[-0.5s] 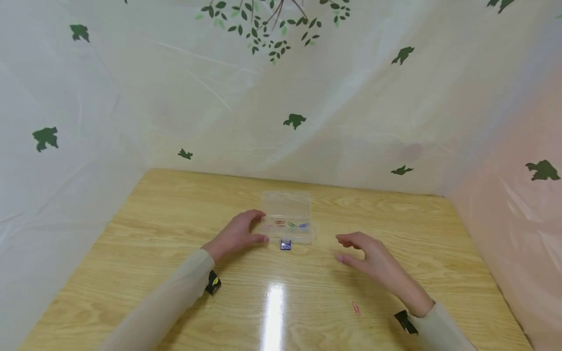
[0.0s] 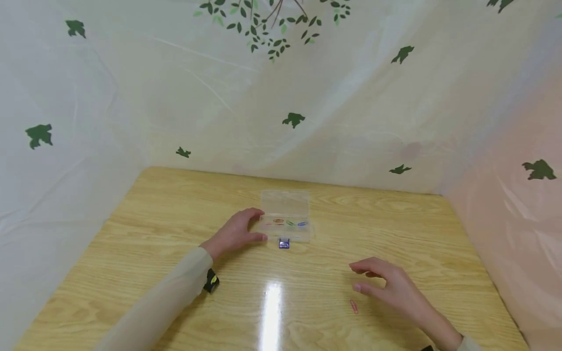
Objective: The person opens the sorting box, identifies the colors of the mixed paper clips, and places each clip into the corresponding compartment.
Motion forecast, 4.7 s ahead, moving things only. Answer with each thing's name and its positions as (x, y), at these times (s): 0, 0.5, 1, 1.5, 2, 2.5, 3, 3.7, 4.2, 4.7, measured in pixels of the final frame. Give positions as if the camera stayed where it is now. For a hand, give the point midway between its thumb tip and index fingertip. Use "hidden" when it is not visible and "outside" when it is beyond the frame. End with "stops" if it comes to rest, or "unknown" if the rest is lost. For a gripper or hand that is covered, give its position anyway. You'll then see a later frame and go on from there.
pink paper clip: (355, 307) (355, 307) (355, 307) (352, 311) (352, 308) (350, 306) (350, 309) (349, 301) (348, 302) (341, 283)
right hand: (352, 276) (355, 298) (354, 306) (352, 312) (353, 308) (353, 308) (352, 309) (353, 304) (351, 300) (344, 284)

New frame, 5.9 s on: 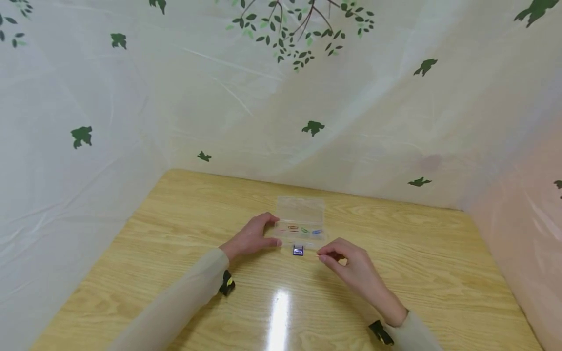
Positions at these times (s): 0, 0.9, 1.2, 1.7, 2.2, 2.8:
pink paper clip: (317, 254) (286, 230) (283, 226) (281, 221) stops
right hand: (320, 256) (291, 232) (287, 226) (285, 220) stops

